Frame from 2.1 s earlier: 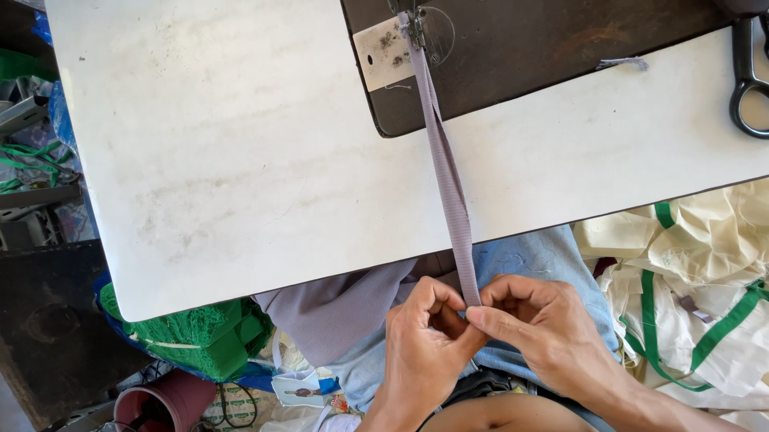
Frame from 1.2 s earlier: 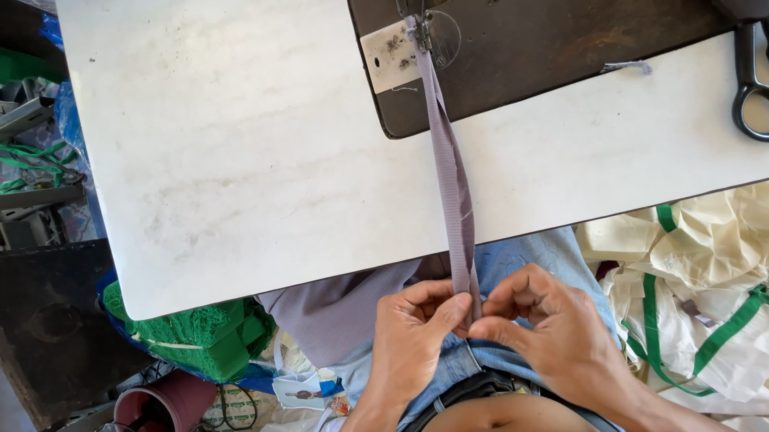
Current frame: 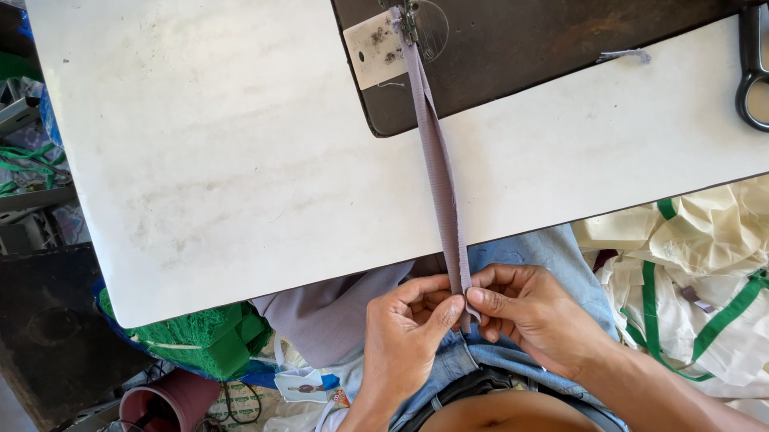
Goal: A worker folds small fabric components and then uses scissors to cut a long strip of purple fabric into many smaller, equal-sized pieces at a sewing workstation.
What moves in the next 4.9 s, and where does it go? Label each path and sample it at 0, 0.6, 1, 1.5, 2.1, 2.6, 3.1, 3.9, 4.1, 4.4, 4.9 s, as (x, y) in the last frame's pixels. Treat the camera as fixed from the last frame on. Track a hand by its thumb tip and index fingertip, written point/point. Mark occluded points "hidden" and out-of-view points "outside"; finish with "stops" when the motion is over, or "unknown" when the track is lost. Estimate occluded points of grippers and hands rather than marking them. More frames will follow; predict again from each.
long purple fabric strip: (437, 166) (436, 164) (436, 165) (439, 163) (417, 133) (421, 138) (420, 139) (425, 118) (425, 126) (418, 122) (412, 139)
left hand: (464, 300)/(464, 283) (462, 302)/(460, 299) (473, 302)/(469, 286) (482, 306)/(471, 315) (460, 321)/(473, 331) (479, 313)/(479, 323) (470, 326)/(475, 340) (480, 297)/(471, 316) (484, 305)/(465, 322) (467, 318)/(451, 333) (450, 320)/(453, 337)
right hand: (470, 294)/(465, 298) (471, 296)/(465, 307) (475, 299)/(475, 314) (478, 336)/(485, 356) (421, 82)/(419, 78) (436, 138)/(432, 123) (422, 100)/(425, 85) (487, 240)/(482, 226) (456, 142)/(418, 104) (483, 250)/(426, 233) (444, 90)/(394, 95)

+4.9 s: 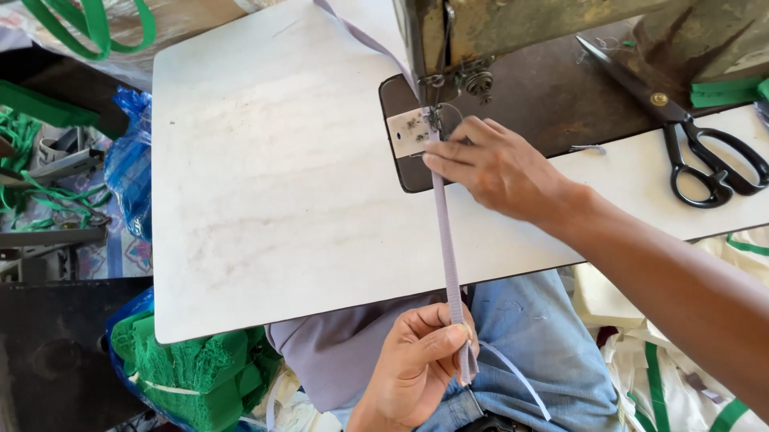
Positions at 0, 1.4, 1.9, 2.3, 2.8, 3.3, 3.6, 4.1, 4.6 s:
long purple fabric strip: (439, 190) (438, 161) (438, 163) (435, 158) (433, 148) (430, 144) (431, 146) (435, 143) (436, 141)
left hand: (464, 326)/(465, 343) (451, 213)/(438, 173) (461, 211)/(443, 167) (458, 211)/(441, 167) (450, 196)/(436, 151) (446, 190)/(435, 152) (446, 192)/(437, 158) (448, 193)/(439, 160) (448, 190)/(440, 154)
right hand: (461, 160)/(425, 161) (477, 340)/(460, 321) (468, 338)/(457, 317) (465, 328)/(465, 321) (461, 305)/(463, 302) (458, 296)/(450, 287) (462, 293)/(450, 280) (464, 288)/(450, 277) (468, 277)/(453, 272)

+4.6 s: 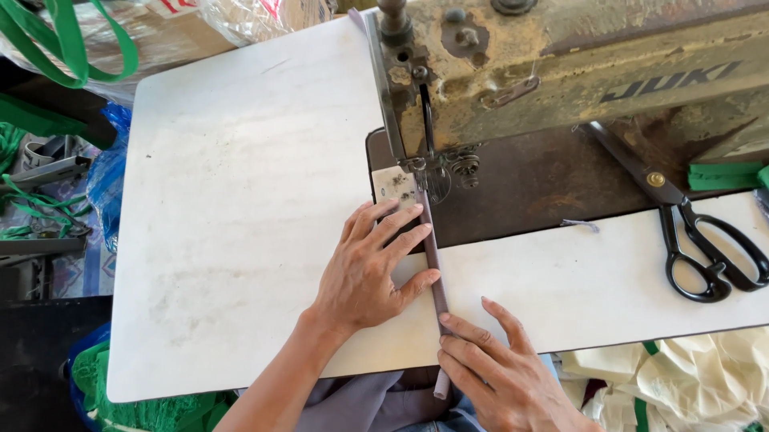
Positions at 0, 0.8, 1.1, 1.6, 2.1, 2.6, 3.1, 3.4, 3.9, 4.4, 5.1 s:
long purple fabric strip: (425, 216) (424, 218) (423, 212) (420, 210) (417, 196) (394, 174) (415, 195) (424, 192) (423, 184) (400, 141) (422, 195)
left hand: (436, 273)/(430, 230) (438, 287)/(432, 253) (437, 279)/(431, 245) (427, 265)/(427, 247) (411, 234)/(419, 216) (404, 240)/(416, 230) (408, 239)/(420, 225) (415, 235)/(427, 221) (420, 239)/(424, 216) (423, 235)/(421, 221) (423, 225)/(425, 232)
right hand: (453, 373)/(438, 363) (456, 360)/(437, 354) (453, 351)/(438, 346) (445, 322)/(433, 318) (456, 275)/(429, 283) (434, 280)/(423, 284) (451, 277)/(427, 279) (448, 274)/(432, 274) (439, 253)/(429, 253) (428, 222)/(434, 227) (428, 223)/(422, 212)

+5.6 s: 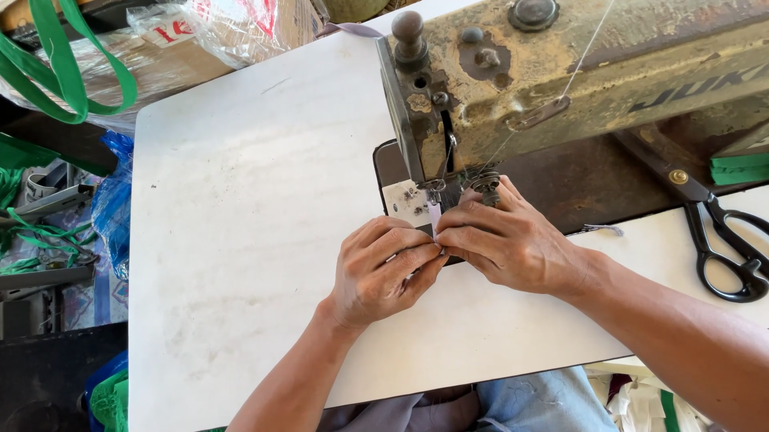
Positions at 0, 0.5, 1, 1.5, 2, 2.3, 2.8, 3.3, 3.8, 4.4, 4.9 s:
long purple fabric strip: (434, 214) (394, 126) (390, 118) (380, 106) (370, 106) (372, 94) (372, 100) (378, 98) (376, 95) (377, 95) (374, 89)
left hand: (439, 250)/(439, 256) (456, 274)/(442, 267) (443, 286)/(442, 243) (435, 264)/(430, 228) (441, 282)/(432, 242) (441, 285)/(436, 242) (437, 268)/(433, 230) (443, 266)/(435, 226) stops
right hand: (446, 242)/(436, 244) (445, 266)/(447, 265) (444, 274)/(446, 272) (442, 255)/(439, 248) (440, 243)/(444, 245) (446, 261)/(441, 238) (454, 252)/(450, 224) (452, 266)/(449, 227) (456, 265)/(451, 222) (453, 266)/(445, 224) (450, 270)/(446, 221)

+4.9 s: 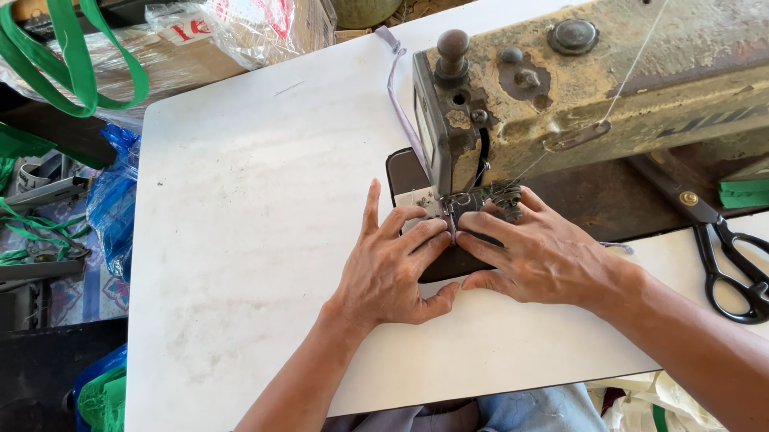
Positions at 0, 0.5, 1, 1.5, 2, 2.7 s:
long purple fabric strip: (394, 98) (385, 93) (400, 89) (406, 87) (378, 118) (285, 392)
left hand: (460, 281)/(450, 236) (451, 269)/(445, 225) (450, 254)/(443, 213) (414, 180)/(421, 174) (391, 189)/(401, 176) (434, 285)/(429, 275)
right hand: (462, 282)/(459, 233) (462, 272)/(452, 219) (470, 266)/(461, 210) (480, 245)/(480, 207) (478, 242)/(479, 207) (481, 246)/(483, 225)

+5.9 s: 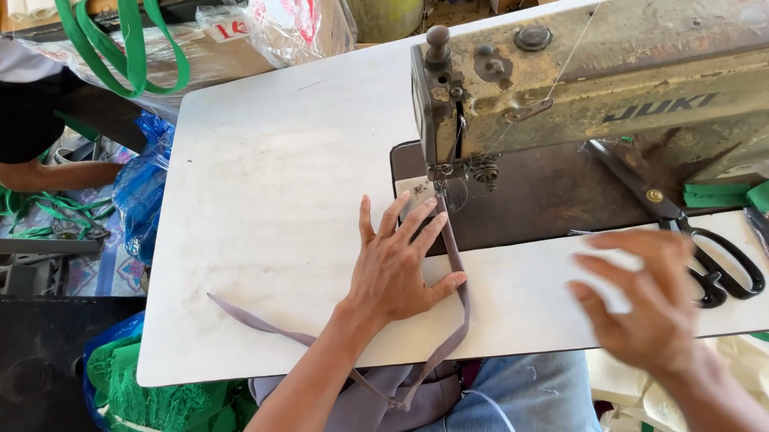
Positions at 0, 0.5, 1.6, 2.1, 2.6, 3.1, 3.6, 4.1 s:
long purple fabric strip: (415, 386) (413, 387) (474, 367) (466, 320) (452, 302) (444, 297) (444, 288) (442, 281)
left hand: (465, 276)/(444, 216) (463, 276)/(442, 216) (471, 414)/(484, 417) (438, 270)/(449, 235) (434, 274)/(443, 235) stops
right hand: (583, 283)/(590, 257) (514, 357)/(503, 334) (471, 365)/(446, 351) (456, 401)/(444, 354) (444, 386)/(433, 346) (435, 389)/(423, 346) (445, 357)/(427, 342) (431, 362)/(427, 329)

